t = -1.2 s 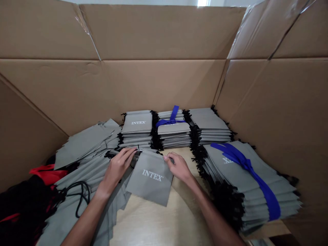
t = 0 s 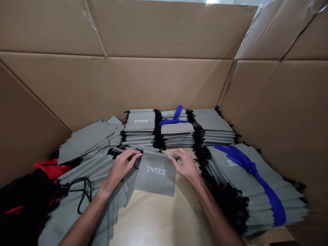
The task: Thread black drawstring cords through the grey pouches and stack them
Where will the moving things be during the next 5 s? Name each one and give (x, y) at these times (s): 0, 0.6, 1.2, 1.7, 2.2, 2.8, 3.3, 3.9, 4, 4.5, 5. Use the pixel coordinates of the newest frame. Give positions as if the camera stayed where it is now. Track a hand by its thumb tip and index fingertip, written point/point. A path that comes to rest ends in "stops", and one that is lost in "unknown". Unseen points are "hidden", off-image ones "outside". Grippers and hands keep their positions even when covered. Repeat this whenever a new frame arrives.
grey INTEX pouch: (156, 174) (155, 170) (154, 172) (155, 172) (155, 173) (156, 176) (153, 176) (154, 175) (154, 175) (154, 176) (149, 179)
black drawstring cord: (138, 157) (138, 153) (138, 155) (138, 156) (136, 163) (135, 166) (137, 157) (135, 155) (135, 156) hidden hidden
left hand: (140, 154)/(140, 157) (138, 153)/(140, 154) (140, 151)/(140, 156) (142, 153)/(140, 154) (142, 155)/(139, 155) (141, 156)/(139, 156) (136, 154)/(138, 154) (142, 155)/(138, 150) (144, 156)/(143, 152) (145, 156)/(143, 157) (145, 156)/(143, 157)
right hand: (168, 156)/(169, 159) (168, 157)/(167, 158) (168, 158)/(167, 160) (168, 158)/(168, 159) (167, 159)/(167, 160) (168, 158)/(167, 161) (167, 159)/(167, 161) (166, 160)/(164, 160) (166, 160)/(163, 161) (163, 161)/(168, 160) (159, 162)/(164, 164)

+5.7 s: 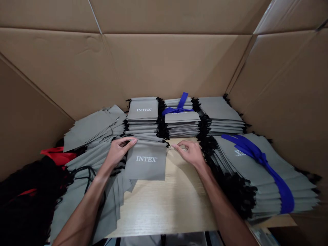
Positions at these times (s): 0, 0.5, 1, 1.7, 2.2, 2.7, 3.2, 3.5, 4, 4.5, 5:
grey INTEX pouch: (146, 161) (136, 155) (135, 154) (141, 160) (141, 158) (141, 158) (141, 157) (141, 157) (142, 156) (149, 168) (154, 167)
thin metal threading needle: (172, 147) (172, 142) (176, 124) (175, 130) (175, 129) (174, 129) (176, 128) (174, 128) (182, 124) (158, 140) (160, 138)
left hand: (138, 140)/(137, 141) (124, 135)/(123, 136) (121, 134)/(123, 136) (132, 138)/(131, 140) (132, 137)/(132, 139) (132, 137)/(131, 139) (132, 137)/(131, 138) (131, 137)/(131, 138) (131, 136)/(129, 138) (143, 144)/(143, 143) (140, 141)/(139, 140)
right hand: (173, 145)/(175, 149) (177, 140)/(182, 149) (178, 137)/(180, 144) (170, 142)/(166, 146) (166, 145)/(167, 143) (168, 143)/(169, 145) (169, 143)/(171, 145) (169, 143)/(172, 145) (177, 139)/(179, 141) (165, 150)/(165, 149) (167, 150)/(168, 151)

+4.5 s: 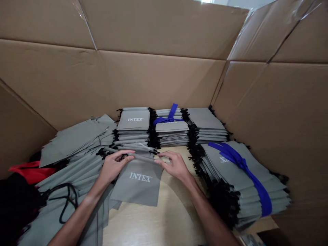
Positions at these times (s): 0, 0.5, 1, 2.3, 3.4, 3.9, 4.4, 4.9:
grey INTEX pouch: (139, 180) (144, 179) (145, 181) (133, 177) (134, 171) (134, 176) (131, 182) (130, 186)
thin metal threading needle: (149, 150) (153, 148) (153, 148) (153, 148) (176, 156) (188, 160) stops
black drawstring cord: (128, 156) (132, 151) (131, 151) (115, 147) hidden (153, 155) (153, 159) (153, 163)
left hand: (134, 155)/(133, 154) (131, 152)/(130, 150) (130, 152)/(128, 150) (110, 143)/(107, 145) (147, 155)/(149, 151) (147, 157)/(151, 154) (151, 162)/(154, 161) (151, 162)/(152, 164)
right hand: (156, 160)/(156, 158) (158, 160)/(159, 161) (159, 160)/(160, 162) (156, 166)/(159, 163) (172, 155)/(168, 155) (155, 159)/(153, 152) (153, 162)/(152, 163) (155, 162)/(155, 162)

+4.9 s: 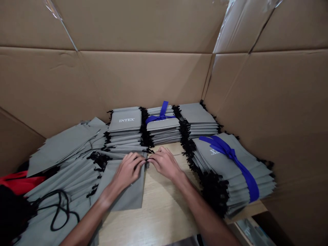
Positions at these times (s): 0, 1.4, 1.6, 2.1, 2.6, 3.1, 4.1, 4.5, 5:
grey INTEX pouch: (123, 186) (117, 191) (119, 189) (126, 183) (121, 191) (123, 191) (132, 189) (131, 189) (129, 190)
black drawstring cord: (146, 161) (139, 158) (139, 158) (143, 160) (141, 159) (141, 158) (144, 158) (145, 158) (143, 160)
left hand: (144, 160)/(146, 162) (139, 158)/(139, 163) (139, 157)/(139, 162) (140, 161)/(145, 162) (142, 161)/(139, 169) (142, 160)/(140, 164) (142, 159)/(141, 160) (141, 162)/(145, 159) (140, 163)/(142, 159)
right hand: (148, 159)/(148, 160) (140, 163)/(138, 165) (139, 165)/(139, 170) (145, 157)/(145, 167) (137, 168)/(144, 160) (138, 161)/(144, 162) (144, 162)/(145, 161) stops

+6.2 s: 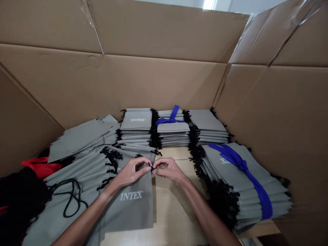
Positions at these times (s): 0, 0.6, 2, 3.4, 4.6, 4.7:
grey INTEX pouch: (131, 197) (137, 194) (140, 191) (139, 203) (142, 201) (142, 201)
left hand: (153, 167)/(152, 168) (151, 161)/(147, 162) (149, 164)/(152, 161) (152, 163)/(152, 166) stops
right hand: (152, 171)/(153, 171) (154, 167)/(154, 165) (155, 163)/(152, 165) (154, 164)/(157, 164) (155, 166)/(153, 166) (154, 166)/(153, 167)

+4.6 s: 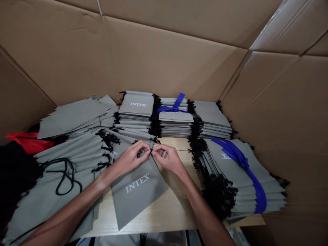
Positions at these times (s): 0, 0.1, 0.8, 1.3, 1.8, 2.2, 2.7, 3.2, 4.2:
grey INTEX pouch: (137, 187) (137, 187) (137, 187) (137, 186) (133, 186) (134, 185) (136, 188) (135, 187) (136, 179)
left hand: (149, 151)/(149, 152) (149, 151)/(149, 152) (150, 152)/(150, 156) (153, 154)/(155, 153) (152, 155)/(152, 156) (151, 154)/(151, 155) (151, 154)/(149, 159) (151, 155)/(150, 160) (148, 153)/(148, 156)
right hand: (154, 154)/(151, 154) (152, 154)/(151, 155) (157, 152)/(157, 154) (154, 153)/(154, 153) (156, 151)/(155, 153) (153, 149)/(158, 158) (157, 145)/(161, 155) (158, 143)/(156, 156) (151, 151)/(151, 150)

